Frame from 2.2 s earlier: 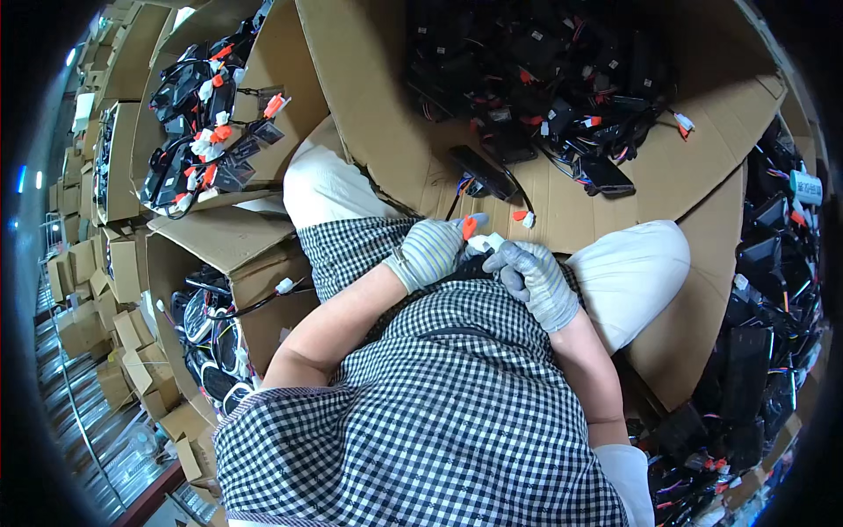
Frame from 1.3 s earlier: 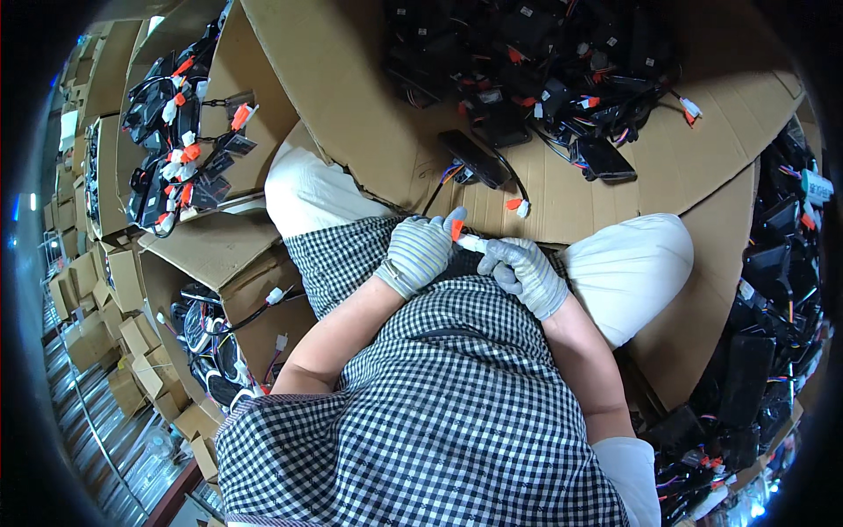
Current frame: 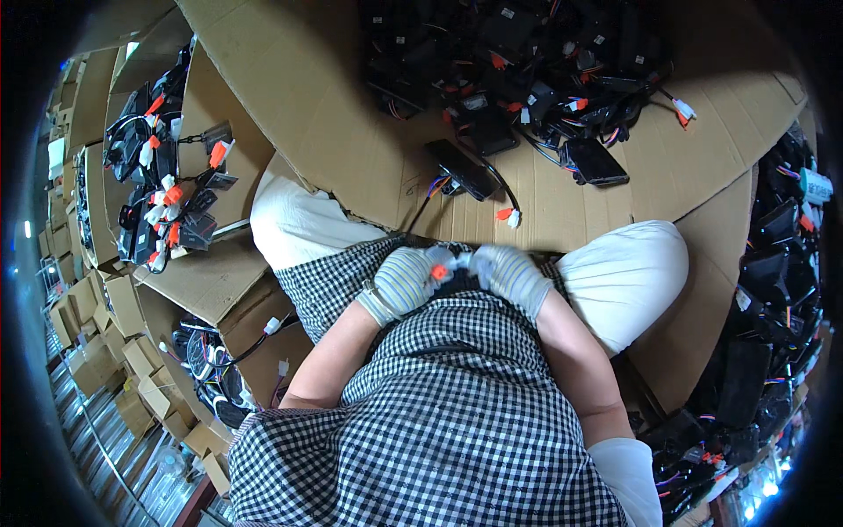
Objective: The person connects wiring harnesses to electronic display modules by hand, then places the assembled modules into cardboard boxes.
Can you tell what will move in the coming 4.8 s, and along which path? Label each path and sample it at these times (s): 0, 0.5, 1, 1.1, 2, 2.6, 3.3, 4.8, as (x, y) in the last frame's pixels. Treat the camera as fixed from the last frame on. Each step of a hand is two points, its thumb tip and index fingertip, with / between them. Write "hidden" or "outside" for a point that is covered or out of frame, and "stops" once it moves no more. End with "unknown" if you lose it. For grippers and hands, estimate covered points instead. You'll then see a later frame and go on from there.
bunch of black display modules with wiring harnesses: (460, 170) (434, 183) (430, 186) (433, 183) (434, 169) (440, 189) (452, 181) (481, 176)
test cable with white plug: (466, 261) (476, 255) (490, 246) (495, 242) (486, 279) (488, 284) (477, 263) (541, 251)
black display module with wiring harness: (489, 129) (502, 136) (475, 195) (477, 192) (483, 184) (495, 159) (483, 190) (525, 197)
left hand: (446, 272)/(445, 256) (403, 243)/(410, 222) (451, 264)/(460, 228) (451, 256)/(453, 233) (467, 278)/(468, 269) (470, 289)/(475, 271) (466, 262)/(463, 254) (505, 270)/(527, 243)
right hand: (469, 258)/(474, 269) (483, 247)/(482, 240) (503, 249)/(481, 248) (505, 242)/(493, 253) (485, 171)/(498, 155) (510, 181)/(504, 158) (496, 261)/(488, 264) (506, 281)/(503, 267)

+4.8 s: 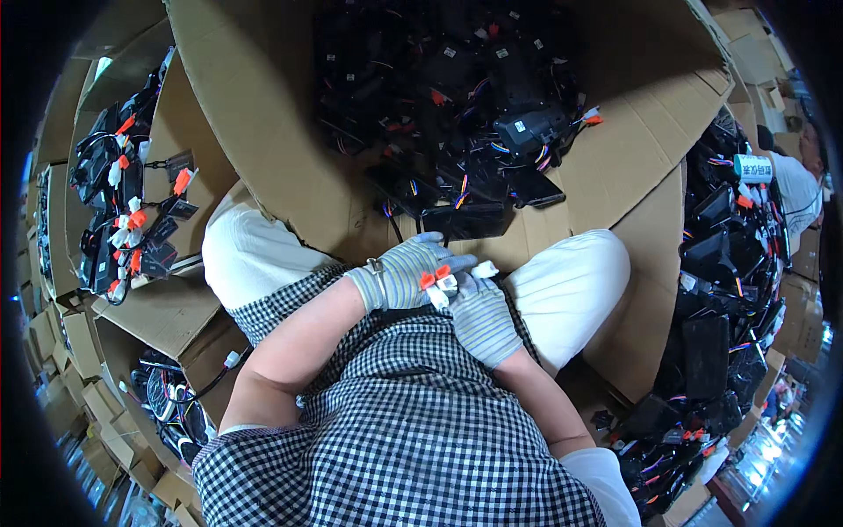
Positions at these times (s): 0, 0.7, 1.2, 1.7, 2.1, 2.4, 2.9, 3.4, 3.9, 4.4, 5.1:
bunch of black display modules with wiring harnesses: (424, 204) (426, 207) (430, 205) (429, 201) (420, 198) (415, 196) (389, 212) (412, 217) (418, 226) stops
test cable with white plug: (485, 270) (478, 264) (456, 270) (454, 271) (466, 151) (429, 221) (427, 219) (462, 169) (448, 178) (433, 192) (434, 192)
left hand: (453, 291)/(471, 264) (449, 263)/(459, 250) (434, 280)/(444, 265) (434, 280)/(440, 266) (441, 272)/(455, 259) (395, 188)/(394, 190) (373, 172)/(386, 147) (408, 192)/(411, 174) (409, 202)/(418, 186) (401, 208)/(411, 189) (398, 198)/(408, 188)
right hand: (455, 302)/(451, 289) (486, 271)/(475, 279) (466, 269)/(457, 281) (465, 266)/(461, 280) (466, 150)/(459, 154) (433, 230)/(429, 236) (433, 224)/(435, 225) (474, 173)/(461, 194) (463, 177)/(458, 197) (445, 195)/(442, 210) (442, 195)/(438, 211)

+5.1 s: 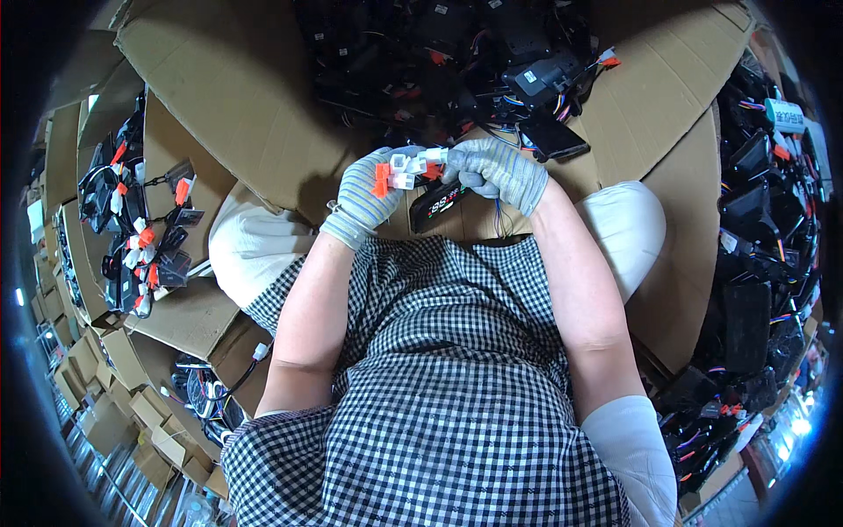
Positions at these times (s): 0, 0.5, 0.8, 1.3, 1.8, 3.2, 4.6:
bunch of black display modules with wiring harnesses: (429, 198) (431, 183) (432, 174) (424, 187) (418, 178) (439, 176) (424, 175)
test cable with white plug: (441, 155) (576, 83) (563, 87) (529, 124) (473, 186) (459, 226) (456, 203)
black display module with wiring harness: hidden hidden hidden (513, 89) (513, 89) (513, 89) (479, 171)
left hand: (406, 167)/(416, 155) (413, 182)/(403, 181) (416, 183)/(416, 178) (416, 169)/(427, 157) (430, 190)/(433, 165) (437, 237)/(451, 202) (418, 165)/(416, 163)
right hand: (451, 158)/(450, 175) (560, 79)/(557, 84) (551, 92)/(551, 86) (447, 196)/(446, 187) (480, 191)/(470, 209) (454, 217)/(450, 222) (467, 201)/(460, 212)

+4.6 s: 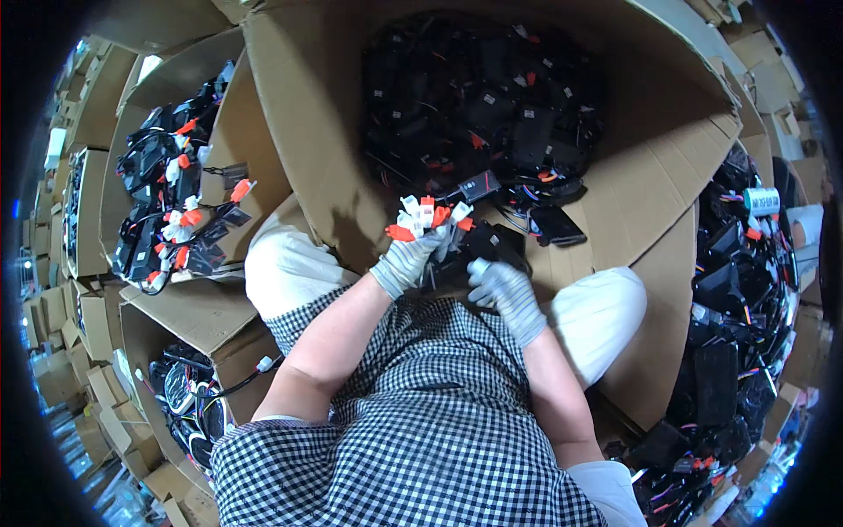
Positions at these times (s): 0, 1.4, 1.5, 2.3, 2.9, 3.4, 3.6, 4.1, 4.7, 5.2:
bunch of black display modules with wiring harnesses: (454, 240) (452, 248) (454, 247) (452, 249) (423, 254) (433, 240) (438, 242) (443, 246) (431, 251) (438, 248)
test cable with white plug: (474, 269) (478, 308) (481, 308) (478, 323) (561, 204) (577, 189) (562, 194) (522, 208) (445, 291) (474, 277)
black display module with wiring harness: (498, 245) (493, 243) (495, 243) (483, 226) hidden hidden hidden hidden hidden hidden
left hand: (452, 230)/(448, 228) (454, 301)/(459, 295) (454, 301)/(460, 296) (451, 324)/(460, 311) (394, 276)/(392, 273) (425, 262)/(422, 253) (431, 262)/(425, 261) (430, 246)/(431, 249) (445, 244)/(433, 238) (446, 272)/(452, 251)
right hand: (484, 268)/(475, 277) (493, 259)/(499, 251) (496, 256)/(502, 250) (502, 247)/(499, 240) (549, 203)/(551, 204) (570, 189)/(567, 189) (565, 198)/(566, 199) (510, 209)/(507, 213) (445, 305)/(439, 290) (471, 289)/(475, 287)

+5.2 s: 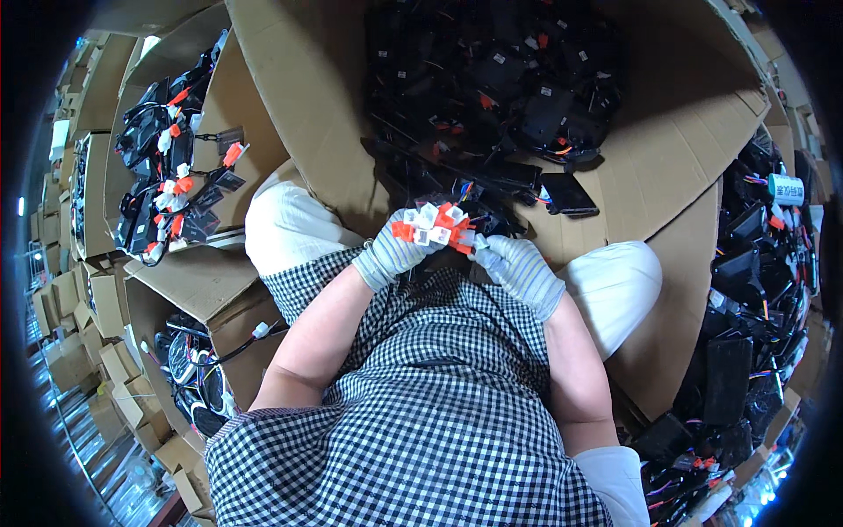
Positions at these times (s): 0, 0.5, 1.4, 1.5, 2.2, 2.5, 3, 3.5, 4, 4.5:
test cable with white plug: (479, 242) (460, 310) hidden hidden (495, 221) (492, 237) (488, 263) (465, 300) (443, 300) (440, 291)
left hand: (450, 236)/(456, 214) (422, 302)/(424, 295) (422, 256)/(436, 252) (428, 253)/(433, 246) (445, 219)/(462, 218) (467, 229)/(490, 226) (464, 257)/(479, 247) (419, 311)/(421, 293) (411, 321)/(406, 298) (411, 304)/(408, 288)
right hand: (475, 255)/(479, 254) (456, 324)/(462, 322) (501, 258)/(508, 262) (500, 251)/(510, 259) (496, 233)/(477, 220) (478, 254)/(480, 235) (498, 268)/(498, 262) (450, 311)/(471, 306) (445, 304)/(454, 304) (445, 303)/(453, 295)

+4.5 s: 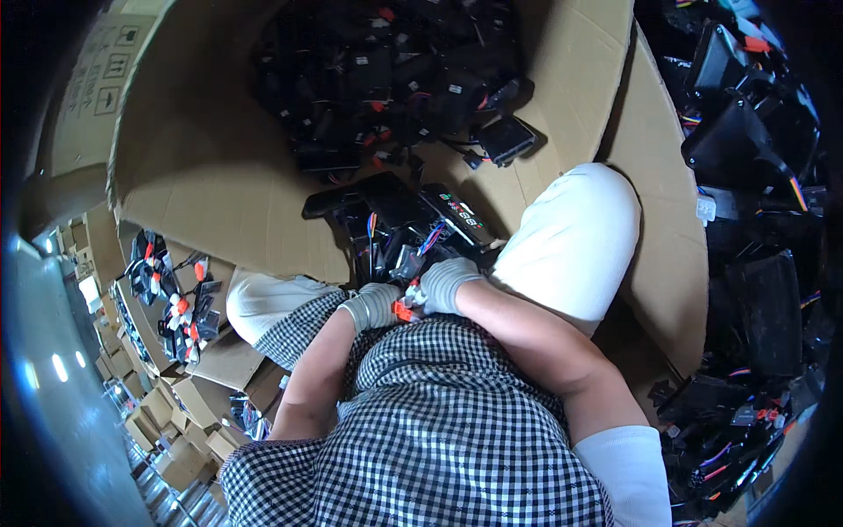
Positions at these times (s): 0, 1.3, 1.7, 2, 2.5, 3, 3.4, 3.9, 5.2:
bunch of black display modules with wiring harnesses: (398, 227) (139, 287) (150, 259) (153, 273) stops
test cable with white plug: (418, 295) (468, 175) (471, 175) (440, 195) (436, 203) (423, 287) (411, 291) (413, 314) (414, 302)
black display module with wiring harness: hidden hidden hidden hidden hidden (389, 208) (392, 196) (416, 201) (239, 264)
left hand: (406, 313)/(403, 299) (73, 319)/(76, 320) (164, 300)/(151, 298) (360, 200)/(366, 182) (419, 206)/(417, 205) (403, 273)/(415, 279) (415, 279)/(408, 276) (424, 236)/(421, 225) (236, 289)/(241, 273)
right hand: (424, 305)/(435, 292) (473, 184)/(473, 180) (456, 190)/(456, 190) (441, 202)/(444, 207) (435, 211)/(436, 220) (426, 289)/(440, 283) (422, 292)/(430, 290) (426, 318)/(426, 317) (421, 302)/(433, 303)

